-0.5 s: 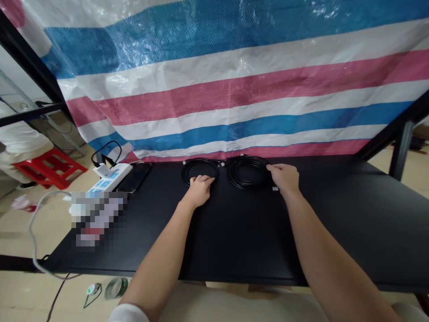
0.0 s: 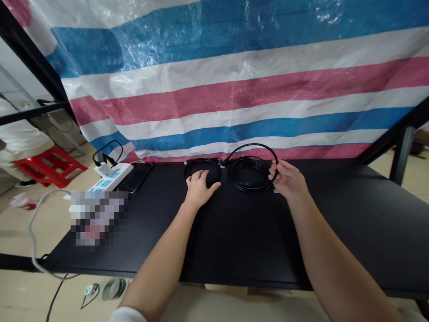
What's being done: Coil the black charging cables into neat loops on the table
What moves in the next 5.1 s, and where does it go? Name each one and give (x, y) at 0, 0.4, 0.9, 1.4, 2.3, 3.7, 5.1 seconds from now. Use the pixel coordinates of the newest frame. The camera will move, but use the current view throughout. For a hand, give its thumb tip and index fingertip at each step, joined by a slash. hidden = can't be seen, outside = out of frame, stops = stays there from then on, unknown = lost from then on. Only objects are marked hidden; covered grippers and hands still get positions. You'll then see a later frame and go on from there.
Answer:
black charging cable: (251, 164) (246, 168) (229, 165) (220, 165) (223, 169) (229, 159) (207, 166)
left hand: (217, 183)/(209, 171) (220, 178)/(219, 177) (174, 160)/(178, 177) (159, 163)/(168, 179) (157, 161)/(164, 178) (197, 160)/(199, 174) (198, 171)/(190, 165)
right hand: (271, 165)/(273, 162) (274, 166)/(271, 165) (271, 167)/(267, 168) (266, 175)/(270, 177) (257, 166)/(269, 166) (236, 173)/(253, 178) (222, 167)/(222, 177)

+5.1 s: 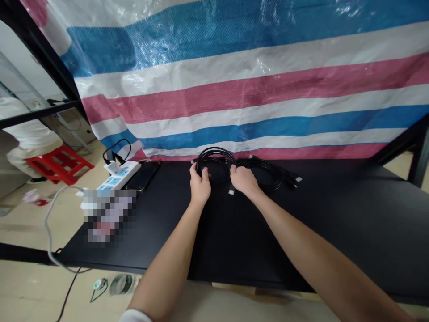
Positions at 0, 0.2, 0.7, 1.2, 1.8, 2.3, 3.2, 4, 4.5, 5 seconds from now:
black charging cable: (215, 165) (209, 164) (207, 168) (212, 170) stops
black charging cable: (264, 174) (264, 174) (264, 174) (264, 174) (257, 172) (260, 167) (243, 165) (232, 167) (244, 167) (232, 167)
left hand: (206, 170)/(198, 163) (208, 174)/(194, 164) (211, 182)/(207, 177) (217, 185)/(224, 183) (215, 184)/(223, 178) (214, 180)/(216, 173) (201, 160)/(200, 177) (189, 160)/(193, 173) (189, 160)/(193, 172) (193, 160)/(195, 173)
right hand: (231, 166)/(230, 177) (223, 163)/(222, 169) (221, 167)/(223, 162) (241, 168)/(238, 166) (274, 173)/(277, 171) (280, 162)/(280, 163) (297, 160)/(294, 162) (278, 175)/(279, 177) (297, 153)/(295, 161) (255, 176)/(261, 176)

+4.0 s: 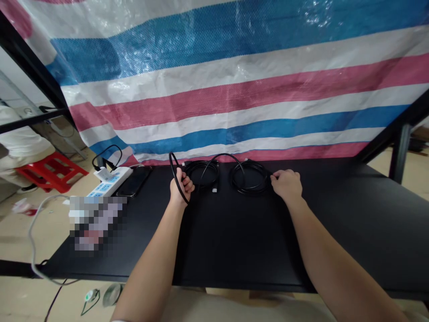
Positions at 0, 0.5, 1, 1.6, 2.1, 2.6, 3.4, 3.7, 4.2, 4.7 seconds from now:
black charging cable: (221, 170) (231, 169) (220, 170) (231, 165) (230, 166) (228, 184) (198, 170) (200, 174) stops
left hand: (179, 164)/(182, 177) (178, 164)/(182, 176) (183, 164)/(184, 177) (197, 166)/(193, 176) (214, 177)/(204, 173) unknown
right hand: (268, 176)/(268, 178) (282, 154)/(281, 162) (243, 178)/(249, 178) (243, 168)/(256, 174) (227, 187)/(243, 182) (252, 176)/(255, 191) (211, 164)/(214, 169) (212, 170)/(216, 167) (225, 169)/(221, 168) (269, 175)/(266, 176)

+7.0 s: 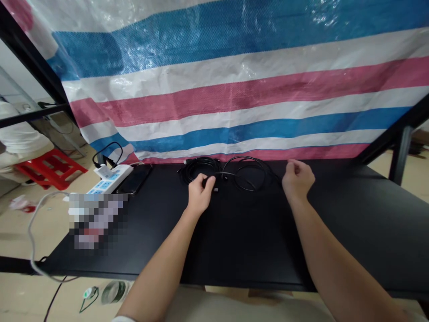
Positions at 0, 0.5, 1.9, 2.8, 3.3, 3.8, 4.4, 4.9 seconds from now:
black charging cable: (244, 174) (234, 177) (239, 160) (248, 169) (232, 173) (230, 176) (236, 174) (202, 165)
left hand: (213, 175)/(208, 186) (185, 161)/(192, 179) (184, 163)/(183, 173) (206, 170)/(203, 181) (205, 167)/(206, 179) (208, 170)/(205, 183) (228, 178)/(224, 185) (181, 168)/(184, 170)
right hand: (284, 160)/(281, 162) (268, 179)/(270, 177) unknown

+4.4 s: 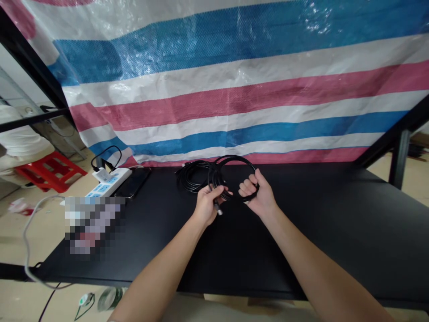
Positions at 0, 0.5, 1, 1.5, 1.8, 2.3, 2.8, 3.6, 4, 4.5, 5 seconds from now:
black charging cable: (233, 179) (200, 169) (191, 169) (197, 174) (198, 175) (201, 176) (233, 178) (254, 177) (254, 177) (254, 174) (249, 173)
black charging cable: hidden hidden hidden hidden hidden (201, 178) (233, 181) hidden hidden hidden hidden
left hand: (226, 182)/(222, 189) (179, 171)/(182, 173) (173, 173)/(177, 174) unknown
right hand: (254, 165)/(256, 185) (214, 169)/(215, 179) (203, 164)/(206, 172) (211, 168)/(211, 170) (214, 169)/(212, 164) (199, 194)/(205, 186) (241, 185)/(245, 190) (276, 169)/(274, 171) (282, 172)/(279, 173) (273, 169)/(273, 174) (272, 180)/(272, 180)

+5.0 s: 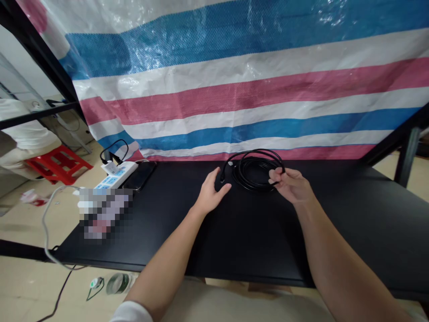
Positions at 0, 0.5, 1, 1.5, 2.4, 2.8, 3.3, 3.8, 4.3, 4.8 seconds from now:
black charging cable: (253, 167) (243, 164) (230, 165) (235, 161) (223, 167) (232, 168) (241, 178) (229, 175) (206, 176) (205, 176)
left hand: (227, 183)/(222, 170) (194, 164)/(194, 168) (179, 168)/(175, 169) (175, 169)/(172, 169) (179, 169)/(178, 168) (198, 165)/(197, 171) (218, 171)/(214, 180) (209, 168)/(208, 171) (192, 173)/(191, 167) (206, 185)/(202, 178)
right hand: (276, 174)/(275, 175) (305, 160)/(290, 166) (278, 172)/(278, 170) (296, 155)/(301, 166) (260, 163)/(261, 171) (248, 168)/(263, 173) (271, 160)/(258, 179) (235, 171)/(240, 179) (219, 177)/(220, 182) (221, 175)/(220, 174)

